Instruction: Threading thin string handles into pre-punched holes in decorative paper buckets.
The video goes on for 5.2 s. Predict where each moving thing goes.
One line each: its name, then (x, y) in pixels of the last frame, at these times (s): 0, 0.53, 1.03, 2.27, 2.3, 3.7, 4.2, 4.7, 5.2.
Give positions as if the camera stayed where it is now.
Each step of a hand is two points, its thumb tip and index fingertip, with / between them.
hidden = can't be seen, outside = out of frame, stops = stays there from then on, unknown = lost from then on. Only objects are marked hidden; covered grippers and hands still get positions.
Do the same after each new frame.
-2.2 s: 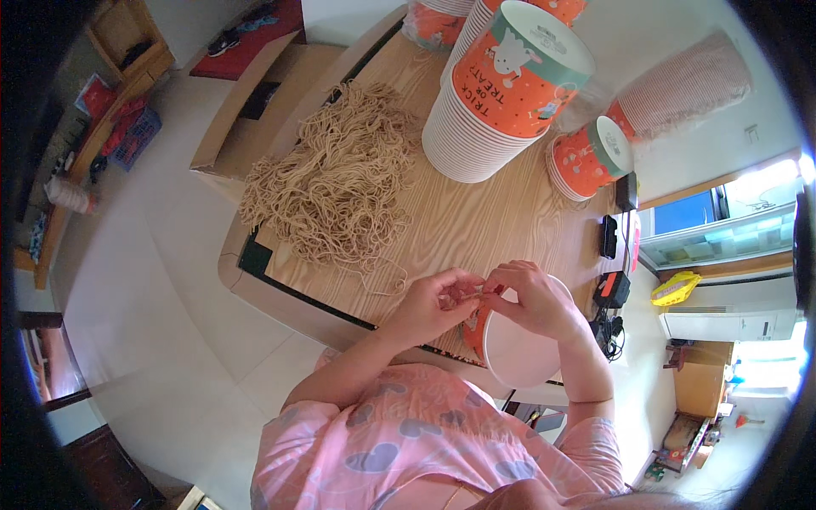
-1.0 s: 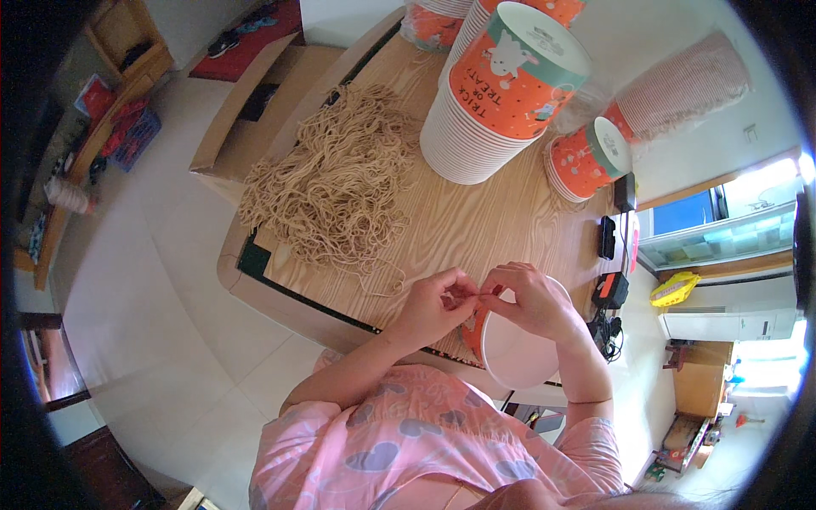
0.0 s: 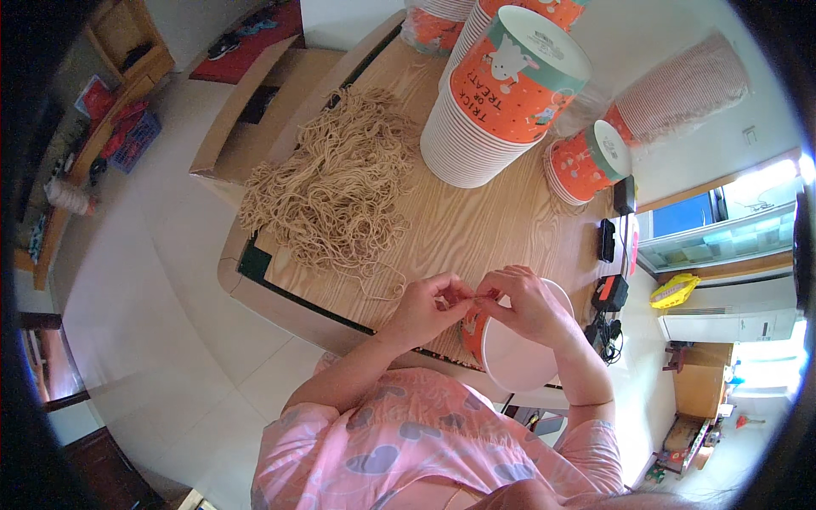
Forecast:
thin tan string: (473, 298) (470, 300) (471, 295) (471, 294) (472, 293) (485, 295) stops
left hand: (470, 304)/(468, 296) (462, 307)/(461, 298) (463, 295)/(467, 291) (461, 290)/(461, 285) (461, 290)/(461, 285) (482, 308)/(485, 287) (481, 298)/(486, 293) (480, 296)/(485, 288) (487, 297)/(490, 294)
right hand: (480, 303)/(487, 297) (481, 305)/(488, 298) (478, 305)/(485, 295) (488, 295)/(490, 291) (489, 293)/(491, 289) (511, 315)/(496, 293) (506, 310)/(500, 294) stops

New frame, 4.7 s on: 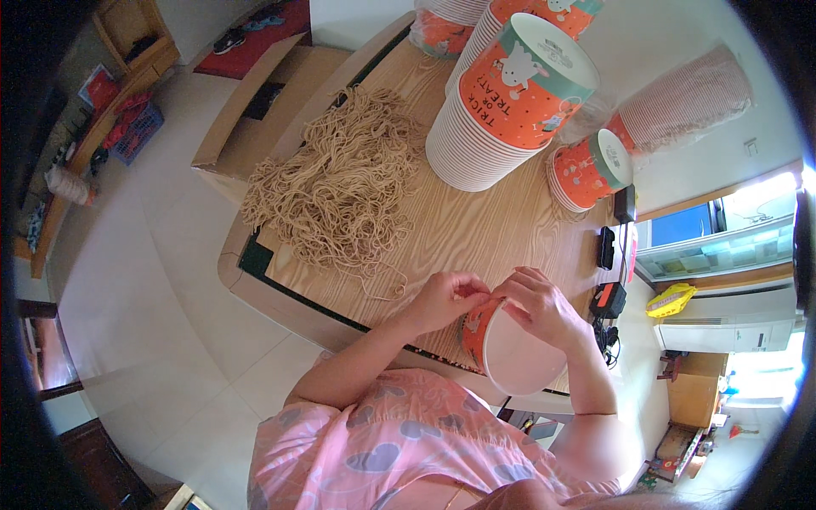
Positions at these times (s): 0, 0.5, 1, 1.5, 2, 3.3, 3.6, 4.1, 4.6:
orange paper bucket with white interior: (516, 344) (517, 344) (515, 343) (519, 344) (520, 343) (508, 349) (505, 350) (534, 307) (533, 293)
thin tan string: (490, 297) (491, 298) (484, 307) (492, 299) (491, 299) (494, 301) (497, 300) (462, 249) (545, 240)
left hand: (481, 299)/(485, 291) (487, 300)/(491, 297) (488, 296)/(491, 299) (486, 294)/(486, 294) (485, 294)/(488, 290) (482, 297)/(485, 290) (484, 293)/(485, 291) (411, 248)/(409, 241) (514, 244)/(517, 237)
right hand: (506, 309)/(502, 295) (507, 310)/(502, 297) (503, 311)/(500, 298) (509, 313)/(505, 300) (511, 307)/(506, 295) (504, 310)/(504, 301) (504, 308)/(505, 298) (580, 291)/(581, 270) (571, 290)/(590, 258)

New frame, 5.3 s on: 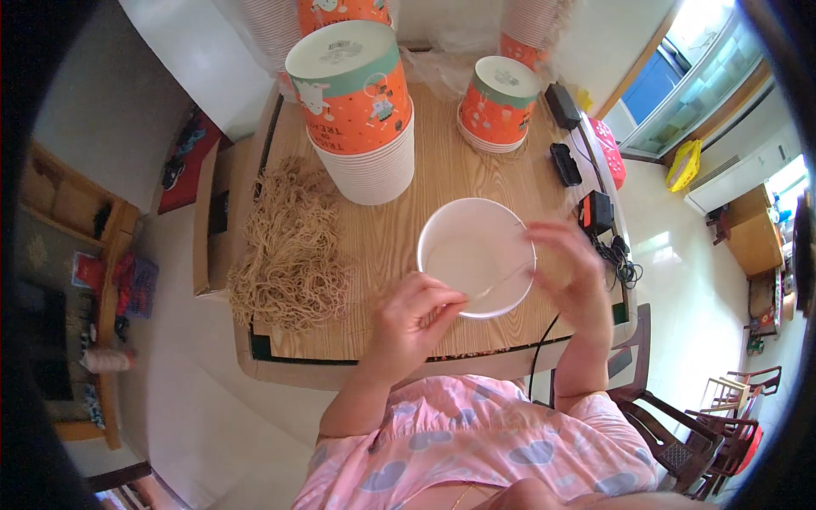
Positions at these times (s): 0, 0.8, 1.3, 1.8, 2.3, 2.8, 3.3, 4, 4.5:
orange paper bucket with white interior: (476, 259) (477, 282) (482, 278) (482, 278) (479, 281) (479, 281) (480, 280) (478, 276) (471, 281)
thin tan string: (495, 284) (474, 285) (458, 291) (443, 294) (516, 279) (515, 280) (516, 279) (415, 282) (405, 278)
left hand: (454, 306)/(455, 297) (422, 324)/(431, 308) (442, 307)/(434, 275) (417, 297)/(417, 290) (411, 294)/(411, 280) (413, 296)/(413, 284) (412, 296)/(413, 283) (404, 290)/(403, 289) (413, 280)/(406, 262)
right hand: (525, 273)/(528, 232) (484, 287)/(487, 285) (464, 291)/(467, 289) (454, 299)/(455, 292) (443, 286)/(448, 281) (437, 288)/(442, 284) (435, 289)/(440, 284) (436, 289)/(409, 271) (414, 284)/(390, 263)

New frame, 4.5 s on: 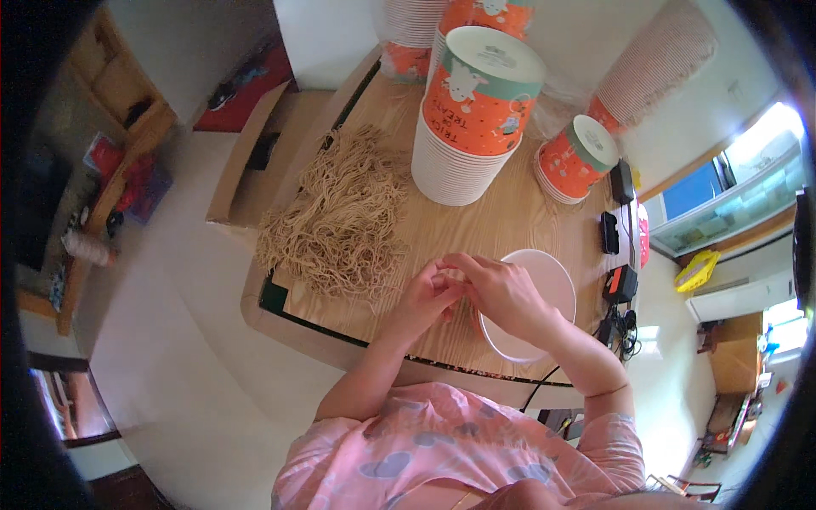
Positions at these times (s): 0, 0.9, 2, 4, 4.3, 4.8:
orange paper bucket with white interior: (525, 303) (520, 318) (540, 275) (541, 293) stops
thin tan string: (459, 282) (476, 285) (483, 303) (502, 298) stops
left hand: (463, 286)/(458, 268) (470, 281)/(476, 270) (495, 289)/(494, 300) (496, 305)/(495, 301) stops
right hand: (469, 289)/(455, 263) (481, 287)/(479, 277) (490, 306)/(484, 302) (508, 302)/(510, 292) (506, 302)/(508, 292) (509, 309)/(506, 297)

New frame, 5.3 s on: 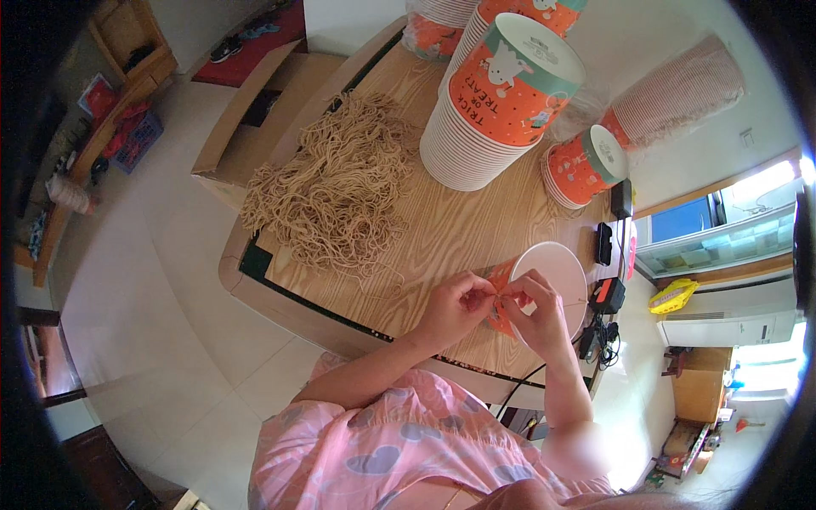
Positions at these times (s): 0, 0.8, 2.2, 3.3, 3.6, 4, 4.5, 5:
thin tan string: (498, 296) (498, 294) (496, 293) (495, 290) (493, 289) (495, 291) (532, 322) (544, 306)
left hand: (491, 299)/(489, 292) (491, 300)/(490, 293) (487, 301)/(485, 298) (486, 294)/(488, 289) (485, 291)/(485, 289) (486, 296)/(487, 293) (482, 309)/(483, 308) (482, 315)/(480, 313)
right hand: (507, 302)/(509, 295) (503, 299)/(505, 292) (503, 298)/(509, 291) (502, 302)/(504, 293) (502, 302)/(504, 293) (501, 302)/(504, 294) (471, 357)/(472, 338) (493, 323)/(490, 313)

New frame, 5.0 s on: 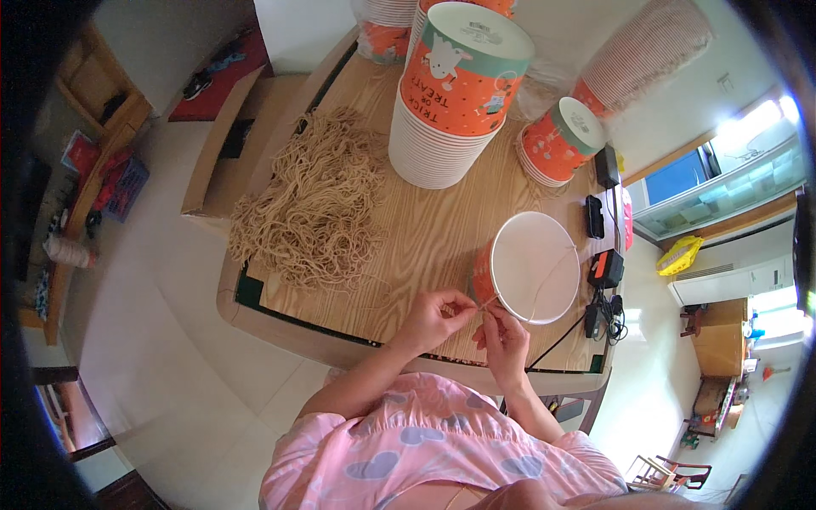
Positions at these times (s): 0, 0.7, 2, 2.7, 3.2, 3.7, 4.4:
orange paper bucket with white interior: (529, 268) (523, 267) (516, 252) stops
thin tan string: (535, 292) (536, 285) (531, 266) (529, 267) (527, 266) stops
left hand: (473, 311)/(471, 308) (489, 311)/(490, 309) (489, 310)/(487, 307) (482, 307)/(480, 303) (479, 294)/(475, 290) (486, 287)/(481, 284) (487, 291)/(482, 279)
right hand: (486, 317)/(482, 307) (481, 324)/(479, 323) (485, 317)/(486, 317) (495, 320)/(491, 321) (493, 325)/(493, 327) (505, 326)/(505, 329) (508, 311)/(507, 313)

